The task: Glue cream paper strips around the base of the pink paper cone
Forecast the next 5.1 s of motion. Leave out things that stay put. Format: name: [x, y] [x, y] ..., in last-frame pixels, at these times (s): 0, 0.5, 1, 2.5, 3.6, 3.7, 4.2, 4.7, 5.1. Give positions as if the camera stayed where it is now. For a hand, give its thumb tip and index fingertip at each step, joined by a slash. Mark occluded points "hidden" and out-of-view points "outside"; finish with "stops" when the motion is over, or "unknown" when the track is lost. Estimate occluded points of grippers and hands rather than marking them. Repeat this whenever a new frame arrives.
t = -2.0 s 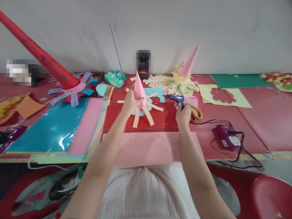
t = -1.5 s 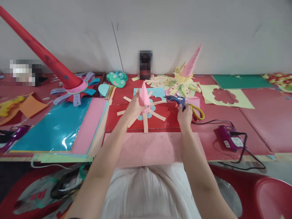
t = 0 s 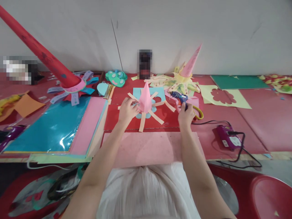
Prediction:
blue hot glue gun: [180, 97] [161, 109] [163, 105] [160, 105] [159, 106] [159, 106] [159, 105] [160, 105] [173, 100]
left hand: [137, 105]/[137, 103] [141, 116]/[139, 112] [142, 115]/[139, 113] [142, 115]/[143, 116] [143, 116]/[143, 116] [143, 116]/[143, 116] [143, 116]/[143, 116] [142, 116]/[142, 111] [142, 116]/[143, 113]
right hand: [185, 102]/[183, 104] [169, 107]/[167, 111] [159, 111]/[167, 106] [160, 111]/[164, 106] [162, 111]/[163, 108] [162, 111]/[162, 108] [164, 111]/[163, 107] [162, 110]/[164, 106] [170, 106]/[177, 102]

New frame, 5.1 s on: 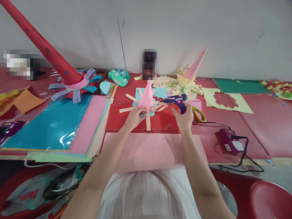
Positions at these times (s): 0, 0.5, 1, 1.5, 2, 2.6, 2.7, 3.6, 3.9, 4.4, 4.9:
blue hot glue gun: [177, 102] [184, 104] [182, 107] stops
left hand: [145, 116]/[146, 113] [145, 114]/[146, 112] [147, 116]/[146, 113] [145, 116]/[145, 113] [145, 116]/[145, 113] [147, 116]/[146, 113] [146, 116]/[146, 113] [149, 123]/[148, 123] [148, 119]/[148, 118] [147, 118]/[147, 114] [147, 118]/[146, 113]
right hand: [174, 108]/[181, 103] [179, 108]/[184, 109] [180, 106]/[185, 107] [155, 117]/[150, 112] [153, 118]/[148, 113] [153, 118]/[149, 114] [153, 118]/[149, 114] [154, 117]/[152, 116] [154, 117]/[151, 116] [152, 117]/[148, 113] [152, 116]/[148, 112]

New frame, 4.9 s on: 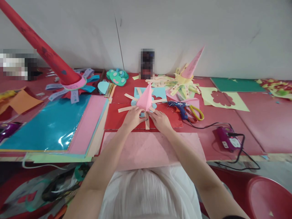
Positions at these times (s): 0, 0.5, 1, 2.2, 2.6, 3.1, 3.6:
pink paper cone with cream strips and blue base: [146, 100] [146, 100] [146, 100] [146, 99] [146, 99] [146, 96] [134, 89]
blue hot glue gun: [180, 107] [180, 107] [180, 107] [180, 107] [181, 106] [182, 102] [183, 99]
left hand: [146, 118]/[144, 113] [145, 119]/[144, 113] [146, 118]/[144, 113] [139, 108]/[140, 110] [141, 108]/[137, 98] [149, 104]/[141, 89] [138, 96]/[130, 83]
right hand: [151, 115]/[147, 112] [148, 117]/[146, 113] [149, 116]/[147, 113] [171, 106]/[168, 103] [180, 109]/[183, 108] [182, 105]/[182, 107] [186, 102]/[184, 106]

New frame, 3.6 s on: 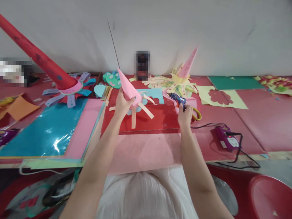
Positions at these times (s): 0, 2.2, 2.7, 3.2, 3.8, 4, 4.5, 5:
pink paper cone with cream strips and blue base: [130, 91] [139, 100] [135, 98] [138, 101] [143, 105] [142, 103] stops
blue hot glue gun: [179, 99] hidden [173, 100] [179, 97] [174, 100] [171, 100] [170, 100] [167, 103]
left hand: [134, 98]/[125, 85] [140, 111]/[133, 97] [138, 109]/[131, 94] [141, 112]/[136, 97] [141, 120]/[139, 118] stops

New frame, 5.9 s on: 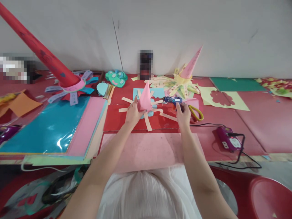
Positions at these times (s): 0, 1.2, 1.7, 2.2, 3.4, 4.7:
blue hot glue gun: [174, 101] [163, 105] [163, 105] [161, 107] [160, 107] [169, 106]
left hand: [145, 110]/[138, 95] [144, 116]/[144, 111] [145, 116]/[144, 113] [145, 118]/[144, 118] [144, 118]/[145, 119] [145, 116]/[140, 114]
right hand: [178, 102]/[178, 106] [164, 107]/[167, 108] [164, 107]/[168, 110] [159, 113]/[167, 109] [162, 113]/[164, 109] [165, 108]/[173, 107]

